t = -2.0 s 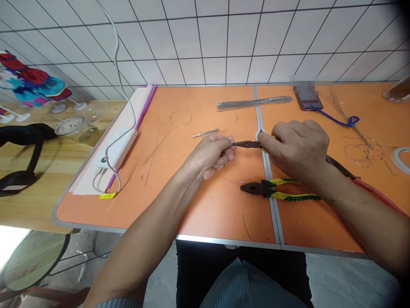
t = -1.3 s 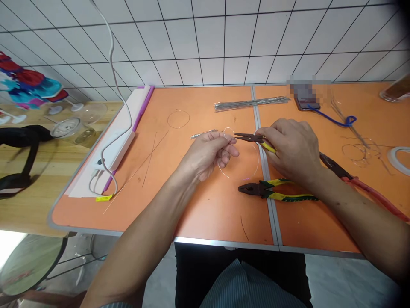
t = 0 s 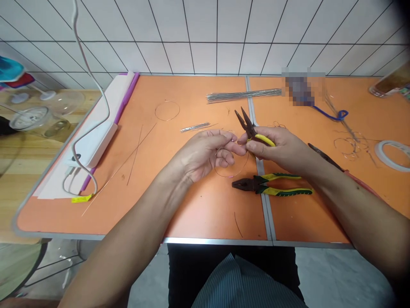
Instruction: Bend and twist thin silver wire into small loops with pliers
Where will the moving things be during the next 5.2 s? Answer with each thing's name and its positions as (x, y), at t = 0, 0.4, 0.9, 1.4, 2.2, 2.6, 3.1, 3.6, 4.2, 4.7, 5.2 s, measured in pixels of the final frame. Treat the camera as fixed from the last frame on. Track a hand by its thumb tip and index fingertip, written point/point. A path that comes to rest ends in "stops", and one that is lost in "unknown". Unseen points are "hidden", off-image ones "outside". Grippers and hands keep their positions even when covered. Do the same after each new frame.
small yellow-handled needle-nose pliers: (252, 134) (263, 124) (264, 124) (262, 125) (250, 134) (251, 135) (248, 134) (243, 134) (245, 134) (242, 135) (242, 134)
thin silver wire with loops: (233, 151) (240, 145) (241, 142) (240, 138) (234, 140) (235, 139) (237, 140) (237, 141) (237, 139) (235, 140) (234, 141)
left hand: (233, 136)/(237, 142) (240, 128)/(233, 137) (237, 130)/(231, 140) (239, 124)/(232, 132) (240, 124)/(233, 130) (238, 126)/(232, 131) (245, 125)/(229, 131) (247, 127)/(232, 136) (250, 126)/(232, 134) (247, 128)/(233, 135) (242, 127)/(229, 130)
right hand: (240, 147)/(241, 147) (244, 139)/(250, 135) (247, 138)/(250, 134) (251, 131)/(245, 138) (247, 138)/(244, 151) (246, 138)/(247, 151) (247, 136)/(259, 153) (245, 135)/(264, 153) (248, 135)/(253, 155) (244, 139)/(257, 154) (244, 137)/(255, 151)

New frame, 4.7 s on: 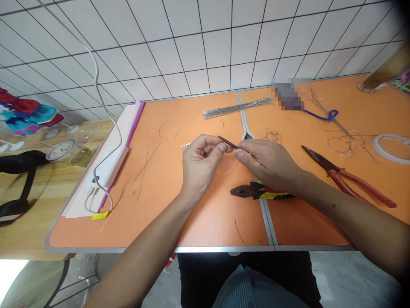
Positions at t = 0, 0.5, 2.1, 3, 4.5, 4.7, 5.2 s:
small yellow-handled needle-nose pliers: (233, 146) (233, 145) (231, 125) (240, 146) stops
thin silver wire with loops: (225, 151) (226, 152) (219, 142) (228, 148) (223, 149) stops
left hand: (233, 141)/(223, 147) (229, 140)/(221, 144) (262, 146)/(255, 150) (234, 140)/(227, 146) (223, 139)/(223, 146) (222, 140)/(222, 146) (220, 142)/(221, 148)
right hand: (234, 149)/(249, 161) (235, 148)/(248, 158) (231, 125)/(246, 147) (236, 150)/(241, 157) (237, 153)/(249, 146) (237, 154)/(248, 144) (236, 155)/(249, 142)

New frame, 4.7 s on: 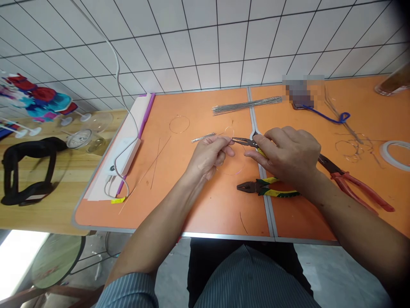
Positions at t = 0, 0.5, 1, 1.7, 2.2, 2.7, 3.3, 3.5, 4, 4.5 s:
small yellow-handled needle-nose pliers: (252, 143) (252, 144) (252, 144) (252, 146) (251, 148) (243, 148) (250, 147) (250, 148) (251, 146) (253, 145)
right hand: (246, 153)/(256, 143) (245, 153)/(258, 141) (245, 154)/(260, 145) (244, 151)/(259, 150) (246, 149)/(256, 153) (245, 151)/(250, 161) (246, 149)/(255, 150) stops

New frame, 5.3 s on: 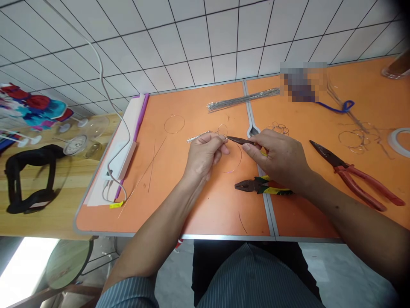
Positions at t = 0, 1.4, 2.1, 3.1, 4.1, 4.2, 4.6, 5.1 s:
thin silver wire with loops: (229, 147) (231, 152) (230, 156) (230, 151) (232, 147) stops
left hand: (226, 138)/(224, 145) (231, 138)/(228, 149) (230, 138)/(226, 151) (226, 139)/(227, 143) (231, 137)/(226, 141) stops
right hand: (246, 144)/(249, 151) (246, 146)/(252, 146) (241, 150)/(250, 147) (251, 147)/(252, 149) (267, 142)/(252, 140) (267, 141)/(252, 139) (265, 141)/(250, 142) (261, 142)/(251, 143)

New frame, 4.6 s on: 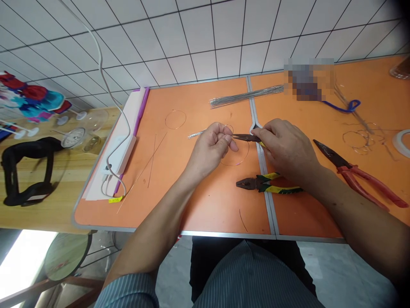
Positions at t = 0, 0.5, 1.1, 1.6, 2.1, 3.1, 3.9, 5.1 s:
left hand: (238, 133)/(230, 137) (235, 135)/(231, 139) (233, 135)/(228, 136) (233, 139)/(231, 138) (236, 140)/(233, 140) (237, 123)/(235, 138) (236, 138)/(236, 140) (245, 136)/(240, 143)
right hand: (268, 138)/(252, 139) (265, 139)/(253, 140) (262, 141)/(252, 142) (263, 140)/(253, 142) (261, 141)/(257, 144) (249, 144)/(252, 147) stops

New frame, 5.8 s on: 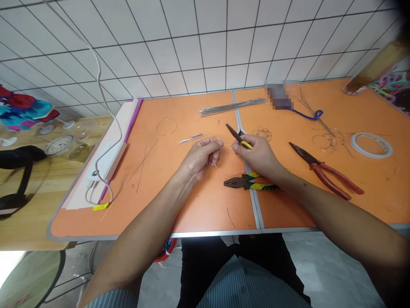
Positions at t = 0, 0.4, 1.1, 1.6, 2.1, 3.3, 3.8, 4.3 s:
small yellow-handled needle-nose pliers: (241, 141) (242, 139) (240, 146) (229, 154) (233, 155) stops
thin silver wire with loops: (224, 151) (224, 149) (197, 144) (186, 136) (190, 134) (212, 146) (221, 149) (224, 149)
left hand: (227, 144)/(219, 148) (224, 142)/(218, 148) (191, 129)/(188, 132) (174, 120)/(170, 125) (175, 120)/(170, 126) (210, 138)/(204, 143) (219, 144)/(215, 148) (225, 144)/(223, 149)
right hand: (233, 146)/(235, 149) (234, 145)/(235, 147) (234, 150)/(237, 148) (220, 144)/(219, 145) (206, 142)/(203, 145) (223, 138)/(224, 135) (235, 139)/(237, 132) (230, 133)/(235, 132)

